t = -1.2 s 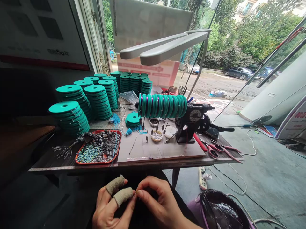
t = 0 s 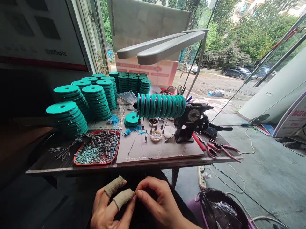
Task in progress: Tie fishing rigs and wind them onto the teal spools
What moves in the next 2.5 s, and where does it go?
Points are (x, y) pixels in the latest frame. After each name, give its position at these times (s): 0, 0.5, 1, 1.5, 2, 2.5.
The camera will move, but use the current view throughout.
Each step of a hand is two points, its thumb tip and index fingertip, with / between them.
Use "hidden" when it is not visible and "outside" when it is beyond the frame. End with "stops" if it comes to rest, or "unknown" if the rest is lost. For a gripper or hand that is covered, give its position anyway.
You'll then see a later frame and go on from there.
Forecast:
thin blue rig sleeve: hidden hidden hidden (138, 185) (151, 157) hidden
left hand: (132, 198)/(132, 192) (132, 199)/(132, 193) (130, 199)/(134, 193) (134, 193)/(132, 185) (133, 186)/(133, 181) (134, 186)/(134, 181)
right hand: (137, 192)/(135, 197) (137, 192)/(136, 197) (136, 194)/(134, 201) (145, 182)/(144, 187) (154, 156)/(152, 161) (149, 154)/(148, 159)

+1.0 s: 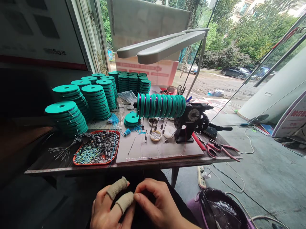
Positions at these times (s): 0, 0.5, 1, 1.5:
thin blue rig sleeve: hidden (137, 185) (150, 157) hidden
left hand: (130, 199)/(133, 193) (134, 193)/(131, 185) (132, 186)/(132, 181) (133, 186)/(134, 181)
right hand: (135, 194)/(133, 201) (145, 182)/(144, 187) (153, 156)/(152, 161) (149, 154)/(147, 159)

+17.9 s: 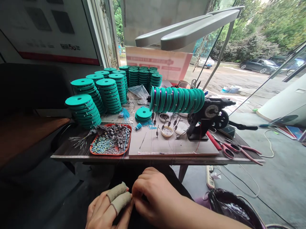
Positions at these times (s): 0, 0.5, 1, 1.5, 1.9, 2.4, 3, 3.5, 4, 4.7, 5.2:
thin blue rig sleeve: hidden hidden hidden (132, 189) (134, 189) (133, 184) (133, 178) (133, 176) (135, 172) (132, 172) hidden
small metal swivel: hidden hidden hidden hidden hidden hidden hidden hidden (124, 166) (128, 169) (133, 169)
right hand: (136, 201)/(140, 205) (132, 195)/(139, 198) (137, 184)/(142, 190) (137, 183)/(142, 191) (135, 187)/(137, 192) (137, 181)/(138, 187) (140, 174)/(145, 184) (139, 173)/(143, 184) (142, 172)/(143, 180) (139, 172)/(139, 181) (138, 168)/(139, 178)

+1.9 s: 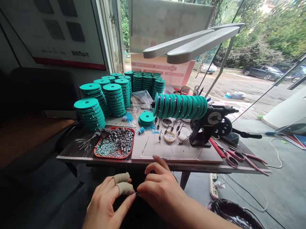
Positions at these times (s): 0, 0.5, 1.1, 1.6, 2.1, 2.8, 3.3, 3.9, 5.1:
thin blue rig sleeve: (137, 193) (137, 188) (136, 181) (137, 180) (139, 176) (136, 175) hidden hidden hidden
small metal swivel: hidden hidden hidden hidden (128, 169) (131, 172) (137, 172) hidden hidden
left hand: (136, 195)/(135, 193) (136, 190)/(135, 187) (123, 151)/(122, 156) (121, 146)/(120, 148) (130, 170)/(125, 165) (131, 170)/(121, 159) (133, 174)/(126, 162) (140, 181)/(140, 170) unknown
right hand: (138, 191)/(139, 196) (140, 185)/(141, 191) (143, 178)/(148, 188) (143, 177)/(147, 188) (145, 176)/(146, 184) (142, 176)/(143, 185) (142, 172)/(142, 182) (152, 156)/(153, 161) (160, 154)/(163, 160)

